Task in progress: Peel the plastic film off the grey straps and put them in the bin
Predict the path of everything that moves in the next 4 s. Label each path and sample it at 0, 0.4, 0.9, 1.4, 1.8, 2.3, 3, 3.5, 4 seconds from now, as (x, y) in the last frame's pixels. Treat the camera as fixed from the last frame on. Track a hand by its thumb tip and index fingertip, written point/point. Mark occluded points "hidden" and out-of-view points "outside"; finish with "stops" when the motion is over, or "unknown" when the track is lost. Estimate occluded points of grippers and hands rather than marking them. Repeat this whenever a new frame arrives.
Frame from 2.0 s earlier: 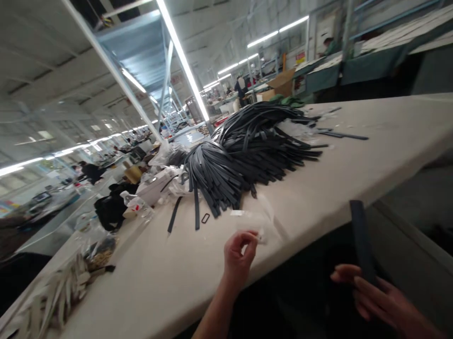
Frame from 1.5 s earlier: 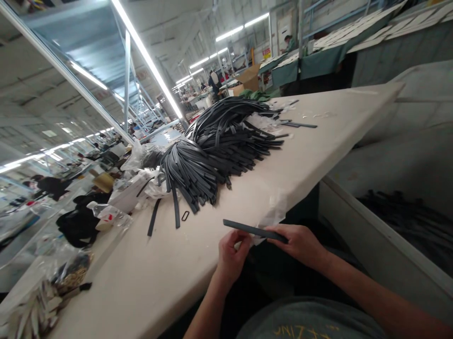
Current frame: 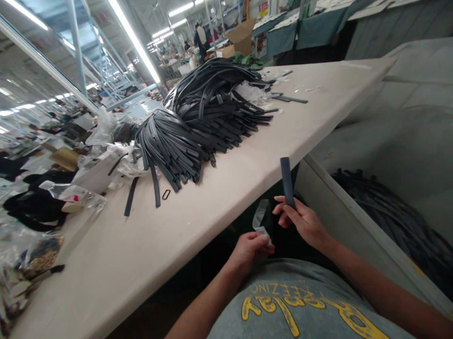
grey strap: (287, 185) (289, 238) (278, 234) (280, 231) (284, 230) (298, 232) (295, 240) (306, 248) (309, 256)
clear plastic film sleeve: (260, 218) (251, 215) (254, 217) (259, 222) (263, 224) (265, 221) (275, 227) (294, 240) (303, 234)
left hand: (269, 234)/(269, 242) (255, 213)/(259, 217) (264, 221)/(269, 223) (270, 223)/(276, 226) (272, 222)/(277, 225) (265, 219)/(269, 220) (273, 223)/(279, 226) (275, 220)/(288, 228) (306, 212)/(313, 216)
right hand: (283, 205)/(275, 202) (305, 255)/(316, 275) (286, 240)/(295, 259) (290, 230)/(283, 220) (291, 228)/(284, 217) (301, 241)/(289, 221) (304, 247)/(293, 246) (330, 245)/(324, 249) unknown

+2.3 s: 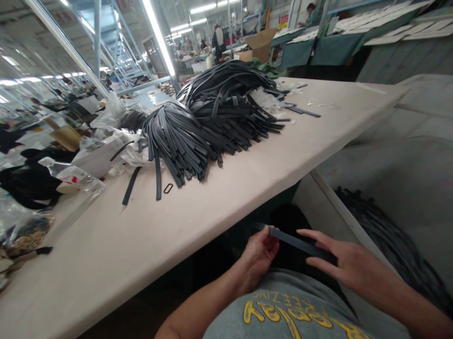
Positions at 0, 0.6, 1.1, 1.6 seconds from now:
grey strap: (301, 245) (297, 252) (307, 261) (309, 270)
clear plastic film sleeve: (266, 229) (276, 236) (296, 252) (304, 247)
left hand: (266, 226)/(271, 228) (275, 232)/(281, 235) (276, 229)/(289, 239) (310, 226)/(316, 230)
right hand: (304, 254)/(293, 232) (309, 261)/(297, 258) (337, 263)/(328, 265) unknown

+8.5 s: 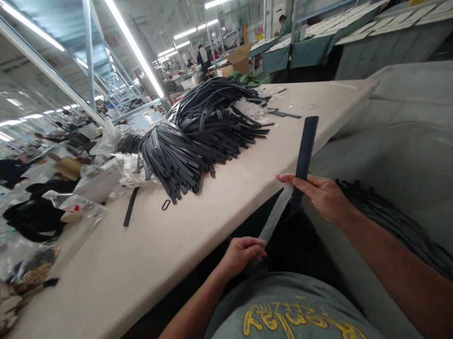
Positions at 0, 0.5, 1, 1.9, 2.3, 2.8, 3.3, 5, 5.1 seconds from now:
grey strap: (304, 160) (326, 193) (349, 228) (273, 249) (266, 247) (280, 244) (292, 243) (312, 264) (316, 264)
clear plastic film sleeve: (275, 216) (297, 199) (269, 210) (257, 224) (247, 238) (252, 238) (266, 235) (305, 249) (310, 249)
left hand: (264, 247)/(267, 245) (269, 251)/(270, 257) (259, 220)/(264, 225) (255, 238)/(259, 241) (255, 241)/(259, 244) (259, 238)/(264, 242) (265, 234)/(269, 237) (305, 230)/(314, 233) (315, 235)/(324, 239)

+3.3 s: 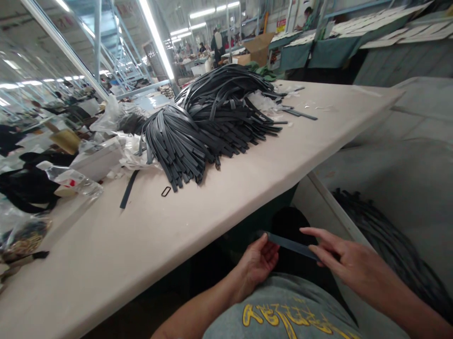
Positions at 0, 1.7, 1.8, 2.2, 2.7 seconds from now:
grey strap: (294, 247) (313, 270) (318, 271) (337, 228) (396, 247)
clear plastic film sleeve: (266, 235) (308, 254) (314, 256) (333, 244) (393, 277)
left hand: (266, 234)/(269, 237) (311, 235)/(318, 240) (322, 242)/(328, 247) (339, 256)/(338, 250) unknown

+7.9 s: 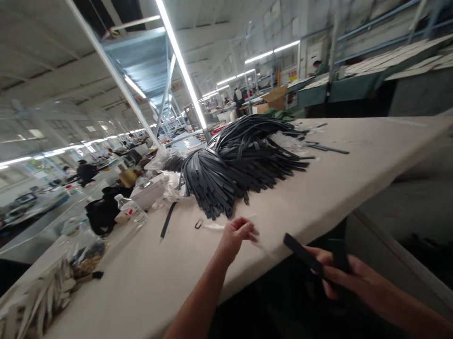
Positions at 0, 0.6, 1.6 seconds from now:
grey strap: hidden (281, 230) (334, 275)
clear plastic film sleeve: (244, 231) (251, 228) (264, 225)
left hand: (254, 223)/(252, 229) (295, 251)/(299, 253) (293, 232)/(297, 238)

